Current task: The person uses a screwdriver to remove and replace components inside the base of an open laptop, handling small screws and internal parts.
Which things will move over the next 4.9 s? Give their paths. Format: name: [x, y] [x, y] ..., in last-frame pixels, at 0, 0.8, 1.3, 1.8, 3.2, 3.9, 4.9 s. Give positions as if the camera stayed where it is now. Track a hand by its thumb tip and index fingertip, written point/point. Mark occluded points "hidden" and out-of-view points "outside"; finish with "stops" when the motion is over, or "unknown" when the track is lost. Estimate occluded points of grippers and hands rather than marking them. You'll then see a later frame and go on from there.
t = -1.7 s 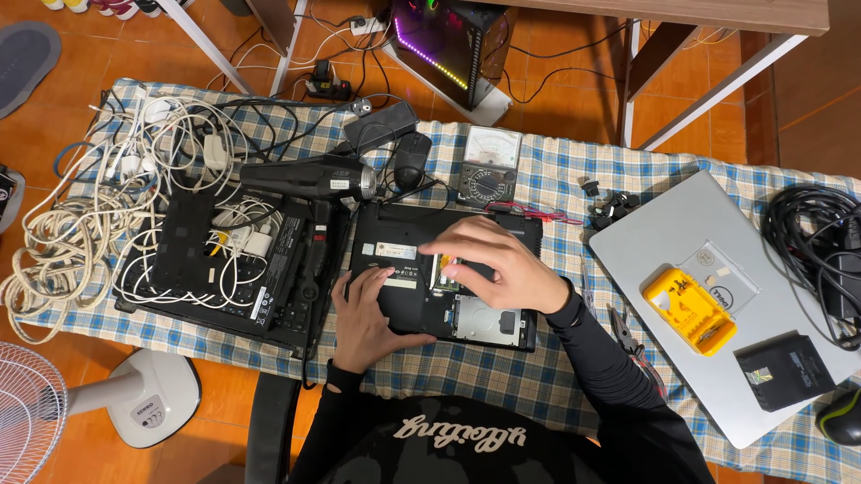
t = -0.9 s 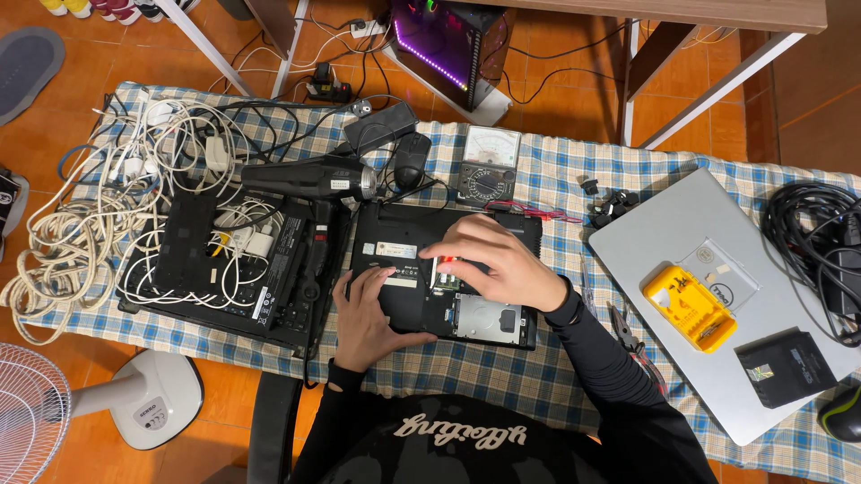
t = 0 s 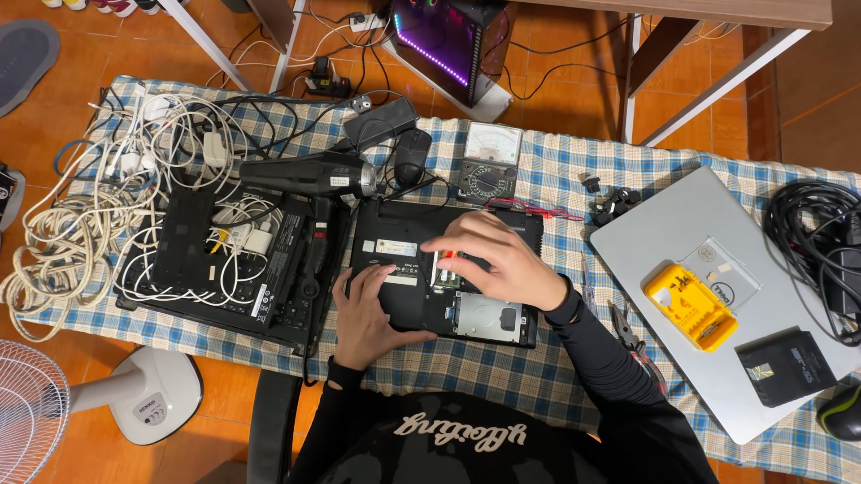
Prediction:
yellow and red screwdriver: [447, 257] [447, 256] [444, 260] [444, 267] [455, 252] [462, 242] [465, 249]
left hand: [434, 341]/[394, 270] [434, 342]/[393, 270] [434, 341]/[393, 270] [433, 342]/[394, 272] outside unknown
right hand: [441, 269]/[428, 251] [443, 268]/[428, 249] [440, 272]/[427, 255] [441, 277]/[435, 264] [448, 267]/[437, 245] [461, 255]/[443, 227] [455, 265]/[442, 239]

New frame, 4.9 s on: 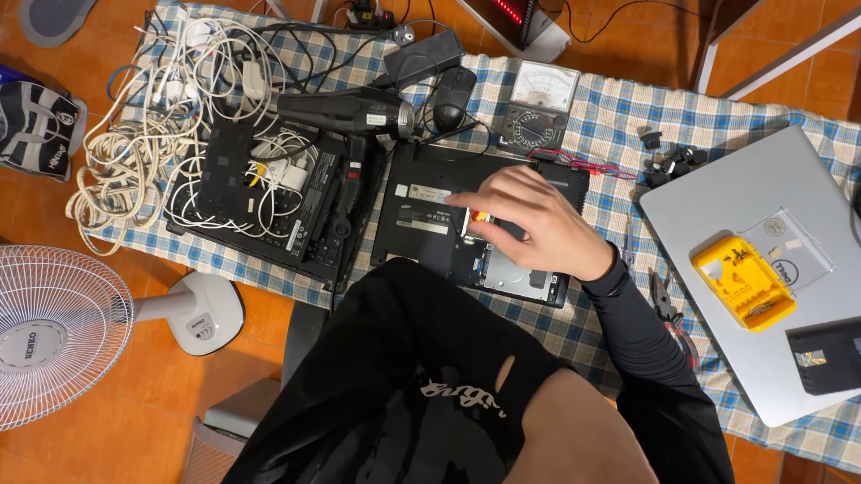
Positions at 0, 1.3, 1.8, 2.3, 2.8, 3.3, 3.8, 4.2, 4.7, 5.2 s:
yellow and red screwdriver: [479, 218] [628, 217] outside [857, 365] outside outside outside outside [838, 285] [781, 253]
black laptop with open base: [478, 225] [478, 225] [478, 225] [478, 225] [478, 225] [478, 225] [489, 229] [478, 245] [492, 244] [493, 262]
left hand: outside [432, 263]/[426, 239] [450, 214]/[439, 179] [455, 214]/[448, 187] [600, 233]/[601, 198] [611, 222]/[615, 191] [610, 226]/[608, 180] [592, 256]/[593, 214] [597, 254]/[603, 221] [595, 255]/[596, 230]
right hand: [468, 233]/[454, 205] [613, 233]/[634, 196] outside outside outside outside outside outside outside [817, 256]/[824, 250]

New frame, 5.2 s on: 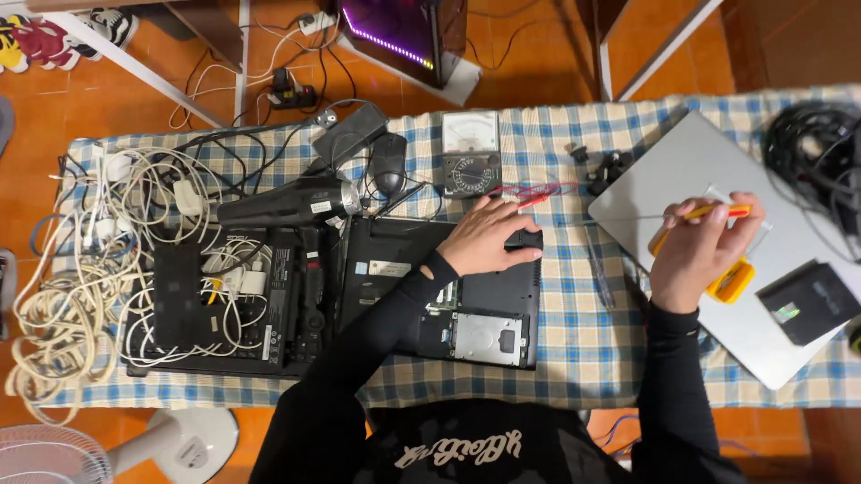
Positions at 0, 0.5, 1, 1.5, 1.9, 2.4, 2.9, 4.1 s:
yellow and red screwdriver: [693, 212] [695, 211] [697, 212] [698, 205] [667, 201] stops
right hand: [722, 208]/[726, 200] [724, 202]/[727, 196] [721, 206]/[725, 196] [714, 199]/[718, 191] [690, 191]/[695, 180] stops

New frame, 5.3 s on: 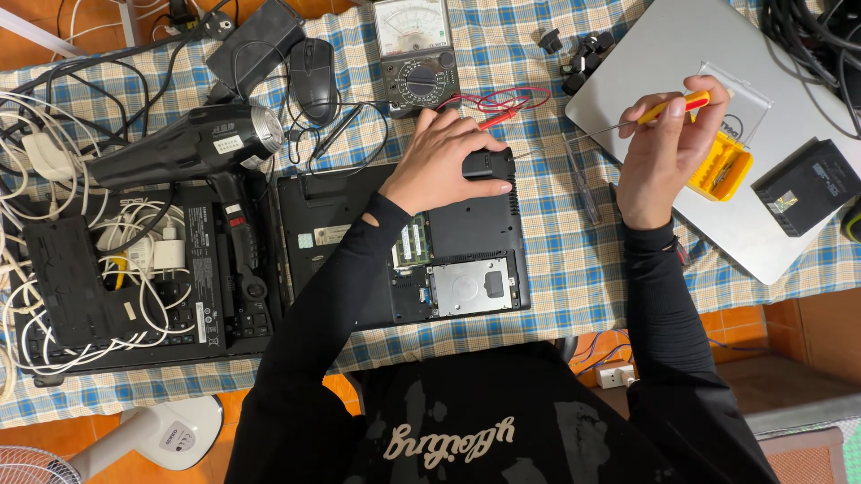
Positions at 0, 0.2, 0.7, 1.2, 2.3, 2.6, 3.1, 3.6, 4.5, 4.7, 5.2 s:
yellow and red screwdriver: [652, 113] [651, 113] [648, 115] [644, 118] [562, 94] [581, 104] [573, 99] [563, 100] [540, 111] [541, 104] [549, 117]
left hand: [507, 193]/[497, 154] [508, 194]/[496, 153] [508, 195]/[498, 153] [507, 194]/[497, 155] [506, 189]/[496, 151] [504, 187]/[492, 154] [500, 186]/[484, 145] [498, 182]/[480, 149] [498, 184]/[489, 149] stops
right hand: [678, 99]/[683, 90] [677, 99]/[682, 89] [674, 99]/[681, 88] [668, 101]/[675, 92] [566, 99]/[565, 63] [570, 96]/[589, 62] [581, 102]/[593, 59] [565, 90]/[579, 53] [530, 120]/[530, 95] [541, 118]/[533, 93] [554, 122]/[532, 100]

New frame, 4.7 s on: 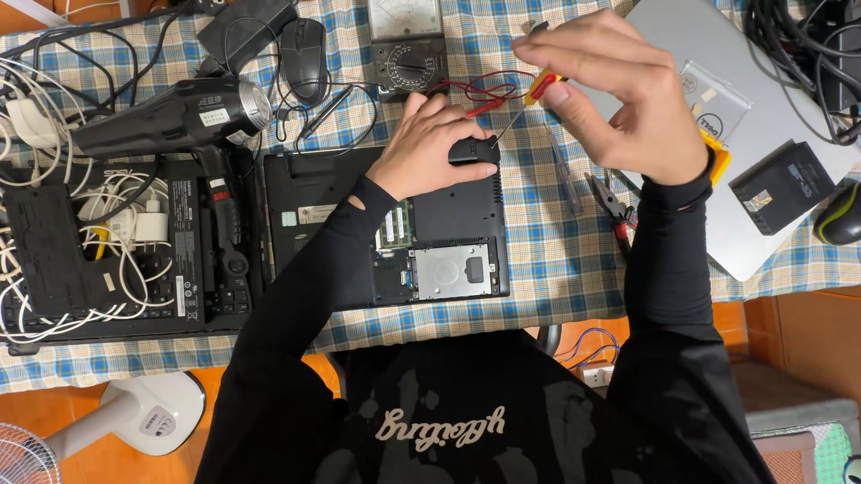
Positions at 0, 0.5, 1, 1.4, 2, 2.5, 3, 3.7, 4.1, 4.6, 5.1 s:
yellow and red screwdriver: [537, 90] [544, 103] [529, 115] [528, 111] [524, 114] [529, 108] [527, 110] [534, 106] [530, 95] [515, 93] [526, 112]
right hand: [536, 105]/[529, 79] [548, 109]/[528, 86] [529, 120]/[520, 101] [526, 117]/[513, 94] [523, 127]/[515, 100] [522, 130]/[511, 90] [529, 136]/[509, 90] [539, 122]/[524, 84] [522, 120]/[512, 85] [525, 107]/[501, 74] [521, 127]/[512, 105]

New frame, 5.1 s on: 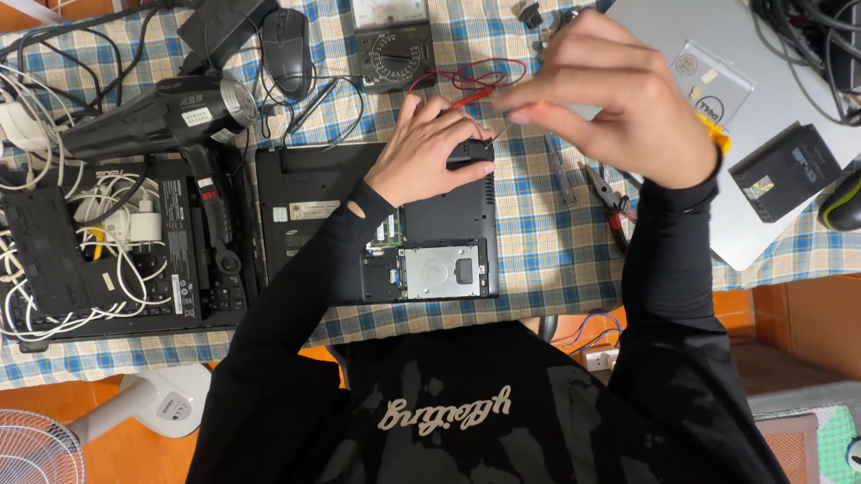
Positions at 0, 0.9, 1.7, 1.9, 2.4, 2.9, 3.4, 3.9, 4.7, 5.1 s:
yellow and red screwdriver: [525, 112] [528, 125] [527, 112] [524, 120] [529, 113] [518, 108] [517, 114] [527, 89] [528, 78] [534, 74]
right hand: [521, 127]/[511, 104] [530, 145]/[517, 114] [533, 146]/[520, 107] [530, 128]/[518, 100] [522, 122]/[503, 96] [530, 115]/[507, 74] [508, 124]/[504, 106] [521, 104]/[511, 74] [523, 88]/[524, 64] [523, 88]/[525, 64]

